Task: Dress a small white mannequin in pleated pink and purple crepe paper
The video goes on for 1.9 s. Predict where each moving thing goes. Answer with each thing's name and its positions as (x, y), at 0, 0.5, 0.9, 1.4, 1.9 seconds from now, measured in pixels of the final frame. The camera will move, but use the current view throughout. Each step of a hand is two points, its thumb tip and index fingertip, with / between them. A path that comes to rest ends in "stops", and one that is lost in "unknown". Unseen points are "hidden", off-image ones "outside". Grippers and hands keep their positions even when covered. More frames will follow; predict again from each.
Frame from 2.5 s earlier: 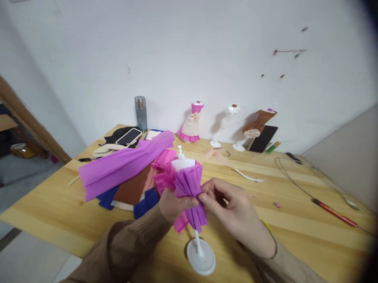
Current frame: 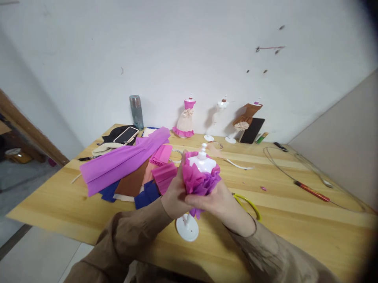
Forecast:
pleated purple crepe paper: (203, 186) (204, 182) (203, 179) (202, 176) (201, 181)
right hand: (183, 195)/(190, 190) (189, 177)/(191, 179) (189, 170)/(189, 172) (191, 167)/(191, 170) (188, 175)/(190, 174)

